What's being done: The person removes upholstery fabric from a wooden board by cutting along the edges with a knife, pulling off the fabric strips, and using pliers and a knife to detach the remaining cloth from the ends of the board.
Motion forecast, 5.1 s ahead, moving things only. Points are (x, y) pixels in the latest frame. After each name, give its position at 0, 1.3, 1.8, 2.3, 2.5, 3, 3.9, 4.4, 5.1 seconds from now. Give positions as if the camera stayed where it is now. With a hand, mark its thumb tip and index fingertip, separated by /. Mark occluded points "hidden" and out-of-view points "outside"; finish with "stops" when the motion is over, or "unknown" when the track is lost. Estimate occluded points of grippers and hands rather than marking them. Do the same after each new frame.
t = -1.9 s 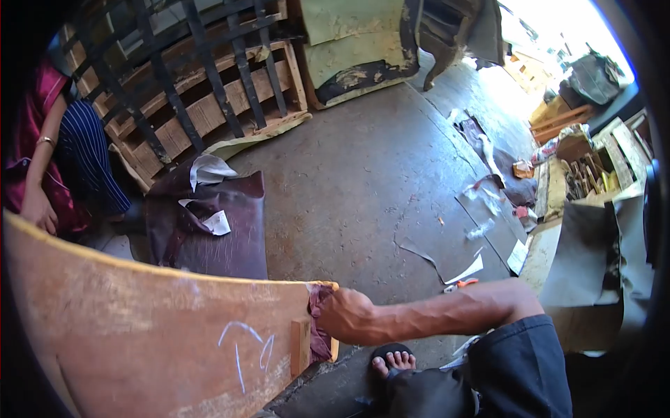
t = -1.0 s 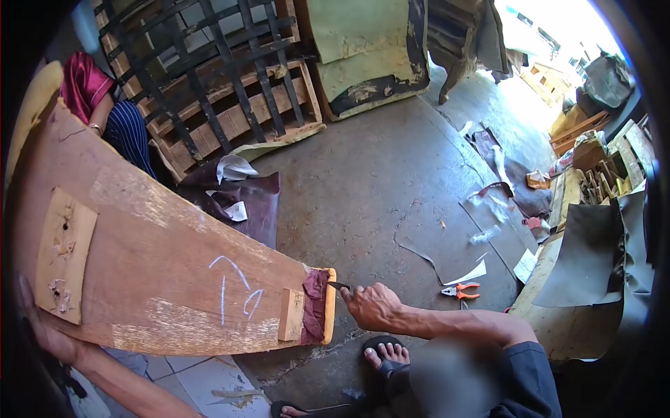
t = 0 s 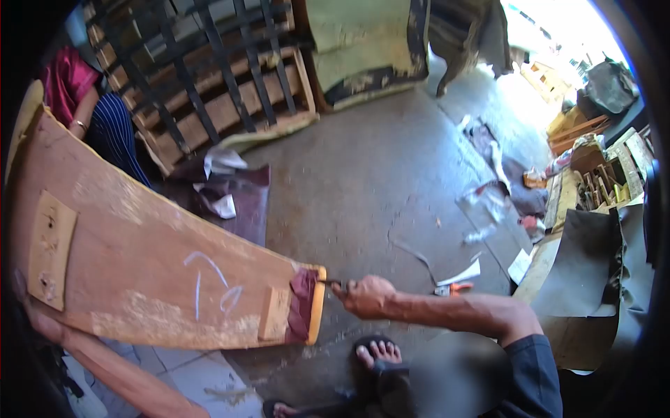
curved wooden board with yellow foam edge: (141, 256) (143, 247) (140, 245) (128, 248) (128, 237) (132, 252) (132, 241) (123, 253) (128, 252)
black-handled metal scissors: (336, 284) (337, 293) (340, 295) (333, 296) (331, 295) (324, 292) (333, 300) stops
right hand: (353, 296)/(339, 280) (353, 314)/(335, 287) (355, 311)/(333, 284) (341, 305)/(333, 288) (342, 306)/(336, 289) (342, 317)/(328, 292) (345, 317)/(335, 294) (341, 319)/(336, 303) (351, 321)/(333, 298)

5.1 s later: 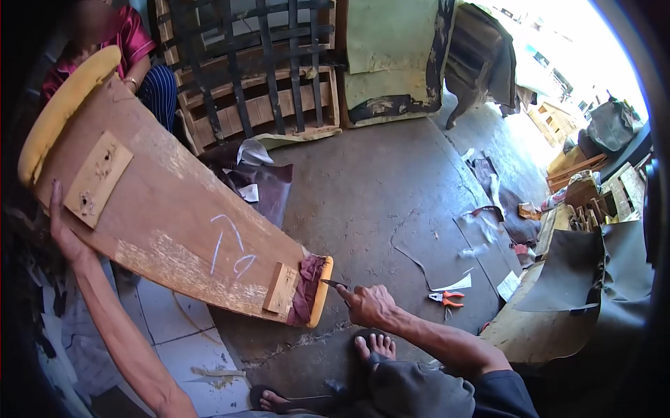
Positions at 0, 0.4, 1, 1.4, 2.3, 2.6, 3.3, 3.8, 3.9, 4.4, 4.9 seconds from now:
curved wooden board with yellow foam edge: (162, 204) (167, 207) (160, 202) (163, 201) (157, 211) (159, 214) (167, 222) (159, 231) (158, 227) (157, 228) (161, 223)
black-handled metal scissors: (338, 286) (331, 291) (328, 294) (329, 295) (330, 300) (326, 295) (321, 297) (323, 300) (320, 300) (326, 304) (324, 307)
left hand: (53, 192)/(62, 178) (57, 187)/(65, 173) (52, 186)/(60, 170) (49, 179)/(59, 163) (49, 195)/(58, 180) (49, 211)/(54, 197) (50, 212)/(49, 199) (49, 229)/(54, 214) (46, 226)/(51, 210) (50, 222)/(58, 206) (43, 224)/(46, 204)
right hand: (355, 304)/(341, 283) (338, 308)/(333, 287) (338, 309)/(326, 289) (338, 310)/(328, 291) (340, 314)/(334, 296) (338, 311)/(332, 294) (332, 318)/(323, 297) (339, 320)/(321, 295) (331, 316)/(318, 293) (347, 322)/(324, 298) (332, 321)/(322, 304)

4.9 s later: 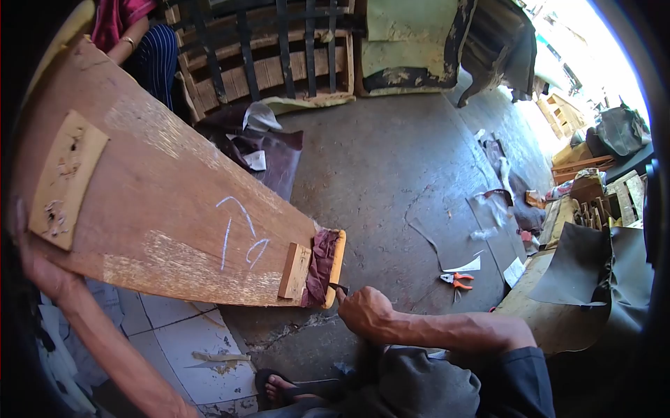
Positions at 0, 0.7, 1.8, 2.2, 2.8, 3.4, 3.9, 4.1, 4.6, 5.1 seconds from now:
curved wooden board with yellow foam edge: (157, 199) (150, 201) (153, 218) (154, 221) (151, 212) (151, 210) (158, 193) (159, 192) (160, 198) (158, 203)
black-handled metal scissors: (340, 288) (342, 295) (345, 288) (355, 246) (347, 248) (348, 248) (346, 257) (346, 250) (346, 257) (341, 255)
right hand: (349, 304)/(337, 285) (356, 310)/(344, 290) (361, 303)/(346, 284) (371, 269)/(360, 244) (359, 270)/(346, 244) (360, 268)/(351, 244) (359, 282)/(348, 248) (353, 270)/(346, 243) (352, 279)/(345, 246) (349, 282)/(342, 247)

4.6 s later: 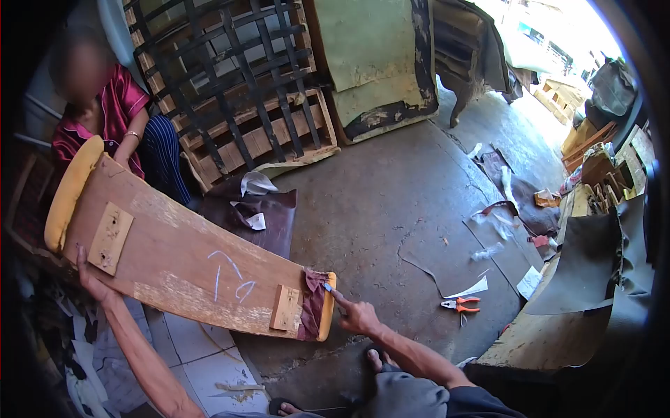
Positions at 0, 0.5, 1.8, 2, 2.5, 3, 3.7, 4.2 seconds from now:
curved wooden board with yellow foam edge: (176, 256) (175, 260) (203, 238) (197, 240) (197, 238) (203, 233) (205, 222) (203, 231)
black-handled metal scissors: (335, 296) (332, 294) (378, 287) (376, 283) (379, 284) (367, 280) (377, 292) (376, 279)
left hand: (77, 248)/(81, 237) (75, 254)/(78, 244) (89, 174)/(92, 166) (93, 167)/(94, 160) (106, 165)/(104, 160) (118, 160)/(114, 154) (122, 168)/(123, 158) (115, 171)/(115, 159)
right hand: (343, 315)/(333, 287) (341, 317)/(331, 288) (391, 299)/(383, 282) (392, 295)/(381, 279) (390, 299)/(381, 284) (384, 292)/(374, 283) (386, 304)/(374, 291) (393, 284)/(381, 277)

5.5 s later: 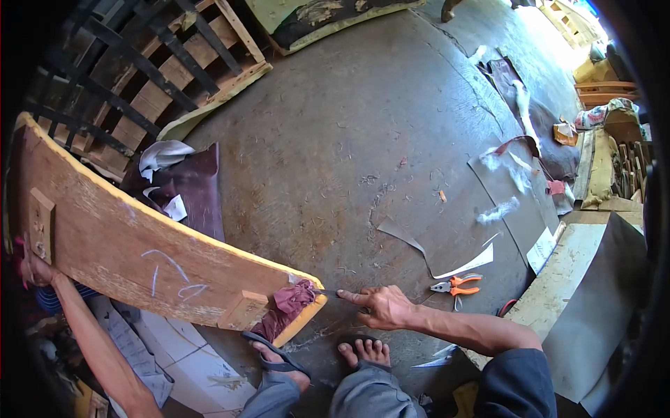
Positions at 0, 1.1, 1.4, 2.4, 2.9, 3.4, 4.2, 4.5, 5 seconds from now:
curved wooden board with yellow foam edge: (126, 246) (126, 234) (125, 230) (109, 250) (119, 253) (128, 262) (112, 268) (87, 308) (114, 272)
black-handled metal scissors: (342, 295) (332, 285) (332, 290) (417, 250) stops
orange-handled pliers: (455, 285) (455, 285) (455, 285) (455, 285) (455, 285) (455, 285) (450, 285) (444, 291) (349, 307)
maroon upholstery fabric strip: (287, 307) (287, 307) (287, 307) (283, 319) (282, 316) (262, 342) (294, 325) (294, 325) (282, 329)
left hand: (23, 245)/(19, 231) (30, 226)/(30, 213) (33, 226)/(35, 213) unknown
right hand: (361, 316)/(341, 292) (355, 303)/(330, 284) (351, 312)/(331, 289) (290, 311)/(293, 294) (289, 306)/(305, 296) (270, 357)/(275, 356) (464, 288)/(469, 269) (441, 306)/(453, 294) (357, 330)/(367, 316)

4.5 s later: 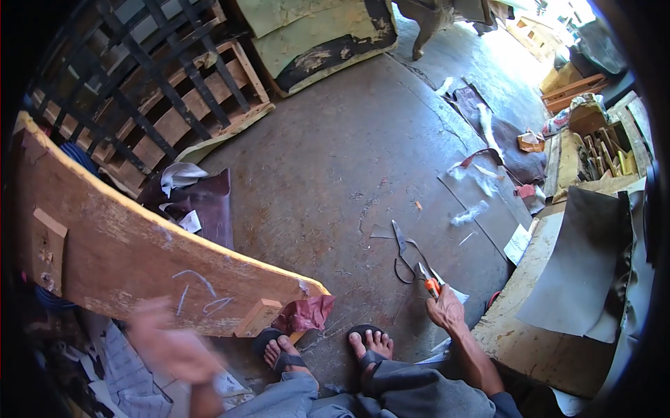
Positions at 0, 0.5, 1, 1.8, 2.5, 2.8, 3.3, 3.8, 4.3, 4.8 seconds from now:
curved wooden board with yellow foam edge: (136, 266) (139, 266) (141, 260) (141, 259) (143, 244) (144, 242) (143, 236) (145, 228) stops
orange-handled pliers: (431, 285) (351, 299) (347, 303) (336, 301) (345, 301) (339, 306) (339, 307) (324, 321) stops
maroon upholstery fabric strip: (305, 315) (294, 322) (285, 330) (285, 329) stops
left hand: (190, 335)/(167, 312) (305, 346)/(303, 334) (289, 347)/(283, 340) (288, 345)/(282, 338) (287, 338)/(278, 334) (288, 337)/(279, 334) (285, 334)/(277, 331) (279, 337)/(272, 330) stops
right hand: (430, 297)/(440, 287) (360, 316)/(367, 304) (364, 313)/(363, 308) (347, 313)/(349, 307) (348, 317)/(347, 301) (353, 316)/(348, 300) (351, 322)/(341, 314) (337, 332)/(340, 325) (334, 325)/(337, 314) (316, 313)/(322, 325)

